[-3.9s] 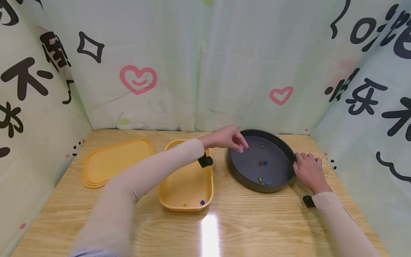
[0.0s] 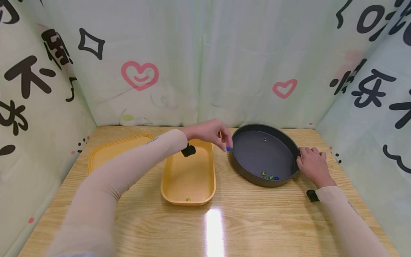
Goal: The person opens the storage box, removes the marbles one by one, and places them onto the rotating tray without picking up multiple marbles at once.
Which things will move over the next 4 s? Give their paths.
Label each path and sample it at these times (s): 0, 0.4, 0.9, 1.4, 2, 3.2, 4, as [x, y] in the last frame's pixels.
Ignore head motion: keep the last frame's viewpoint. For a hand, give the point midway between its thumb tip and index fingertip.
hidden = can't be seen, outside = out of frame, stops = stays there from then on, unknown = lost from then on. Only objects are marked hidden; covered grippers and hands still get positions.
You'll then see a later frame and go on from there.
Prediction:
dark blue glass marble: [229, 148] [251, 136] [263, 137] [267, 146] [264, 150] stops
left hand: [233, 150] [255, 137] [267, 137] [271, 147] [268, 151] [264, 148] [257, 125]

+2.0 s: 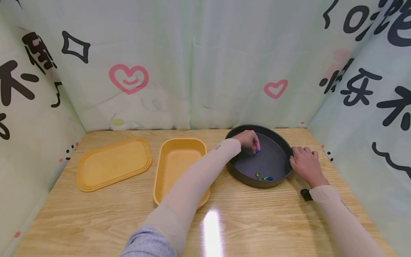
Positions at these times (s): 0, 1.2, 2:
left hand: [261, 151] [257, 149] [250, 126]

